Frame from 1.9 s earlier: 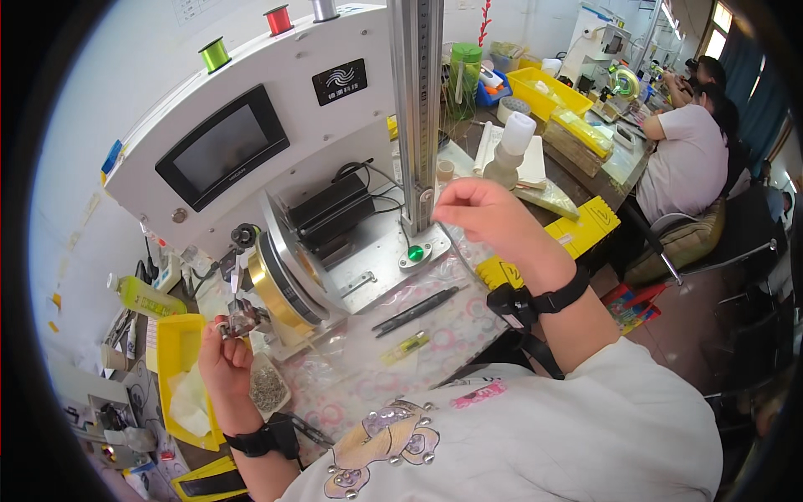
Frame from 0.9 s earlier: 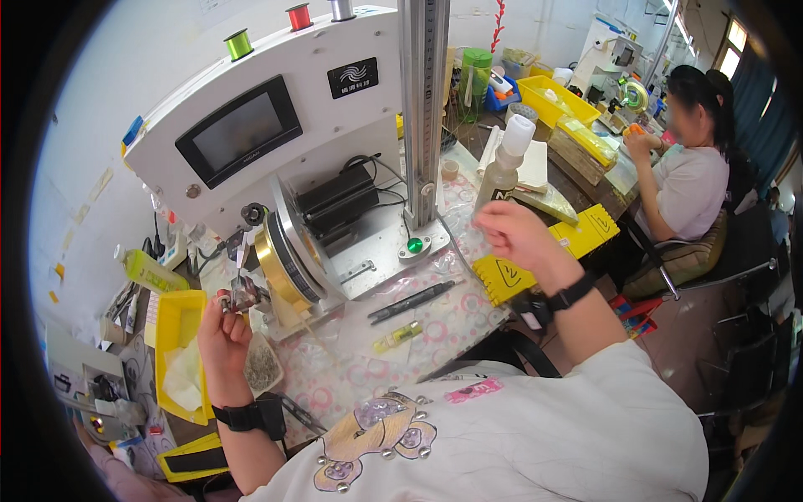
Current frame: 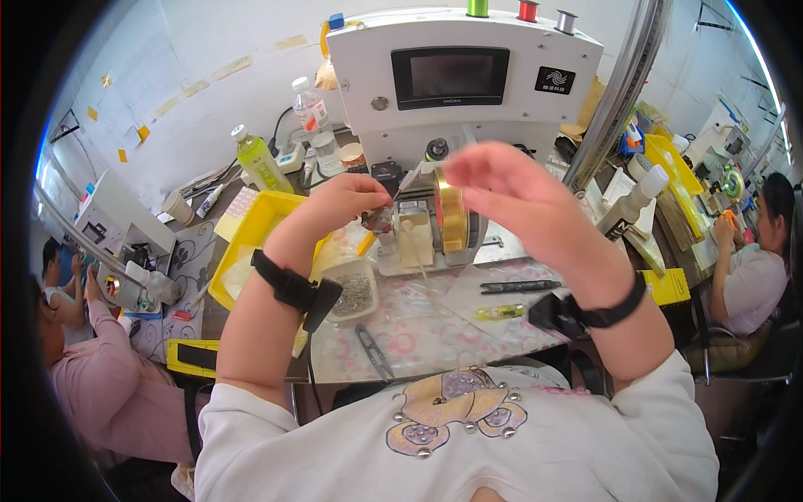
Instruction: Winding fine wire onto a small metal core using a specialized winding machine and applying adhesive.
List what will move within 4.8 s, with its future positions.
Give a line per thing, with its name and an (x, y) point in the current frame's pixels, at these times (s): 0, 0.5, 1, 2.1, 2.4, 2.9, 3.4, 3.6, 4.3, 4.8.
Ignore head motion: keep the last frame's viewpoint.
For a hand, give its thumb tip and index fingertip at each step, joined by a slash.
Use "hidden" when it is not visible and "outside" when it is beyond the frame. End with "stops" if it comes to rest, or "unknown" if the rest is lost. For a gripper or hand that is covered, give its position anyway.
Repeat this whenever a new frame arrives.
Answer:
left hand: (385, 199)/(386, 205) (391, 204)/(390, 207) (382, 198)/(380, 196) (375, 286)/(378, 284) (390, 337)/(400, 329) (352, 211)/(361, 205) (393, 203)/(399, 221) (392, 201)/(398, 206) (394, 274)/(403, 268) (396, 287)/(400, 284)
right hand: (465, 196)/(449, 168) (417, 165)/(429, 132) (431, 163)/(423, 141) (428, 265)/(433, 249) (392, 239)/(374, 255) (395, 231)/(396, 245) (402, 215)/(389, 217) (399, 211)/(393, 216) (457, 315)/(431, 290) (453, 314)/(440, 294)

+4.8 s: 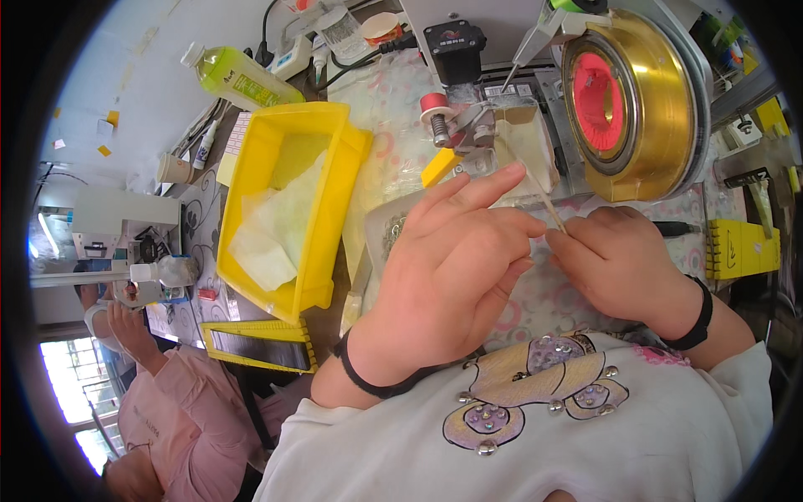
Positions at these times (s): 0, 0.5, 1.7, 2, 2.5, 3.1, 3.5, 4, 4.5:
wooden swab stick: (537, 191) (568, 180) (540, 201) stops
left hand: (504, 254)/(516, 254) (504, 254)/(511, 251) (508, 256)/(515, 251) (495, 246)/(511, 248) (496, 239)/(510, 237) (358, 142)/(372, 156) (359, 104)/(369, 119) (358, 108)/(371, 127) (357, 107)/(370, 118)
right hand: (570, 268)/(555, 240) (589, 318)/(593, 273) (674, 217)/(677, 164) (674, 214)/(676, 158) (671, 281)/(675, 236) (662, 283)/(668, 243) (663, 280)/(667, 248) stops

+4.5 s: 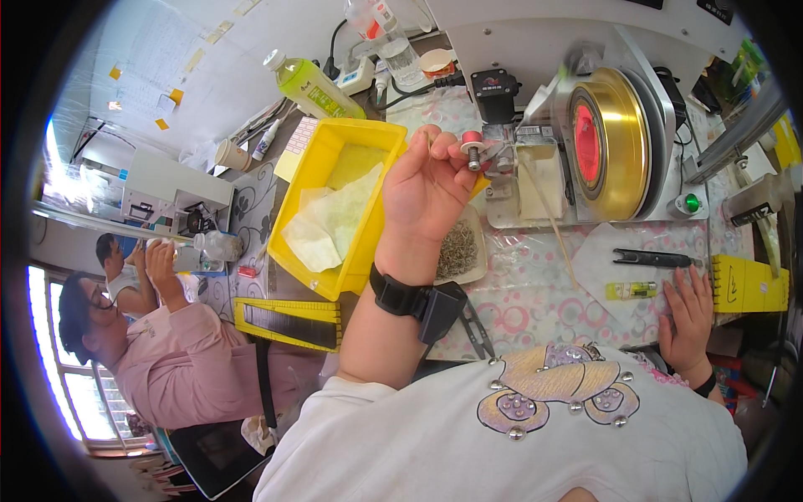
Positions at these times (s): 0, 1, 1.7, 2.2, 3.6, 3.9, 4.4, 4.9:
left hand: (413, 131)/(423, 141) (415, 131)/(423, 146) (415, 130)/(425, 145) (413, 130)/(424, 145) (415, 130)/(423, 148) (416, 131)/(423, 139) (413, 131)/(422, 146) (404, 132)/(423, 120)

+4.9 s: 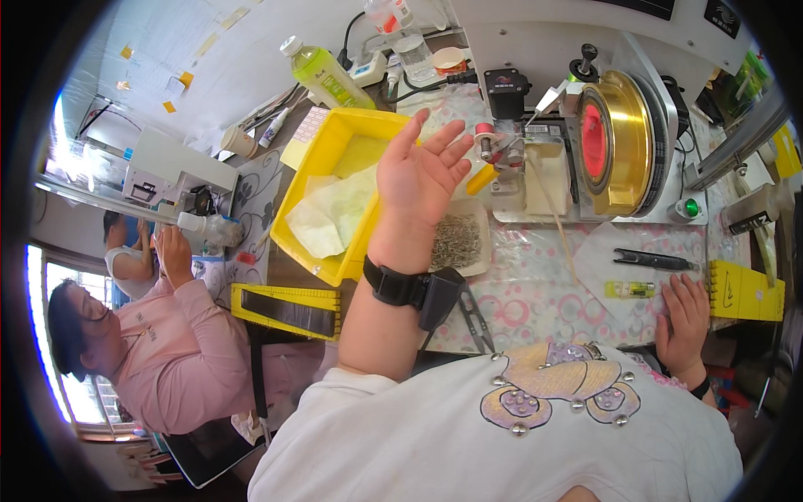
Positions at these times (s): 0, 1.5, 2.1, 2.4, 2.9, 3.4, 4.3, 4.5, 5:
black utility knife: (654, 260) (649, 263) (703, 252) (743, 240) (622, 91) (609, 83) (575, 66) (575, 63) (662, 275)
left hand: (416, 123)/(434, 114) (527, 214)/(540, 201) (534, 210)/(544, 199) (539, 202)/(548, 194) (538, 208)/(544, 189) (540, 202)/(541, 188) (537, 199)/(546, 186) (550, 214)/(554, 201) (366, 126)/(364, 102)
right hand: (667, 316)/(669, 285) (677, 283)/(671, 255) (708, 270)/(709, 259) (763, 269)/(770, 203) (602, 119)/(596, 85) (584, 129)/(576, 96) (555, 125)/(538, 95) (552, 122)/(536, 88) (684, 287)/(679, 275)

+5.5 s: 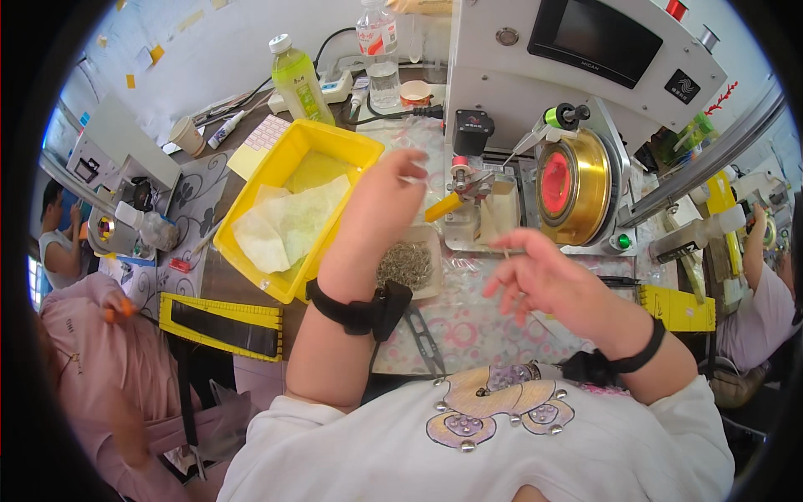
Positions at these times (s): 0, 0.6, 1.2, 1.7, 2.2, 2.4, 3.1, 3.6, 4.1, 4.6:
translucent glue bottle with needle tip: (730, 220) (730, 220) (730, 220) (730, 220) (730, 220) (729, 221) (646, 237) (633, 246) (627, 241) (560, 265)
metal clamp with yellow handle: (459, 196) (469, 189) hidden hidden (480, 184) stops
small metal hook with fine line: hidden (499, 175) (497, 171) hidden hidden hidden (496, 210) stops
left hand: (418, 182)/(420, 157) (455, 226)/(448, 205) (487, 173)/(485, 160) (478, 208)/(480, 201) (457, 201)/(460, 204) (460, 211)/(471, 204) (476, 212)/(483, 206) (486, 210)/(487, 204) stops
right hand: (515, 267)/(492, 251) (505, 169)/(504, 175) (505, 166)/(502, 174) (500, 209)/(491, 215) (737, 236)/(760, 239) (725, 215)/(728, 213) (602, 283)/(616, 238) (621, 288)/(640, 235) (614, 289)/(629, 235) (548, 308)/(568, 249)

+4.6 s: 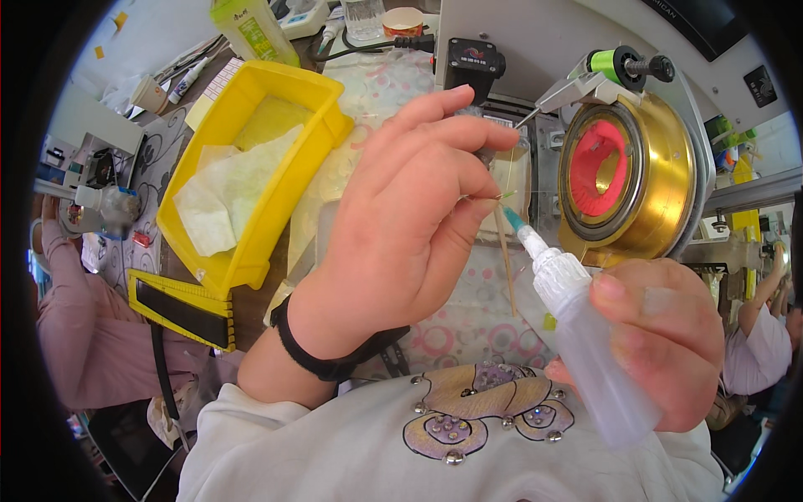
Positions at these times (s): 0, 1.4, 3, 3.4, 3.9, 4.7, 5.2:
black utility knife: (619, 286) (619, 286) (682, 280) stops
translucent glue bottle with needle tip: (587, 341) (773, 254) hidden hidden hidden hidden hidden
left hand: (473, 193)/(481, 193) (441, 178)/(424, 180) (471, 194)/(481, 185) (466, 192)/(481, 190) (473, 194)/(482, 186) stops
right hand: (550, 358)/(612, 334) (761, 263)/(772, 267) (609, 301)/(653, 252) (592, 303)/(625, 258) (583, 290)/(613, 242) (579, 288)/(609, 242) (582, 288)/(619, 239)

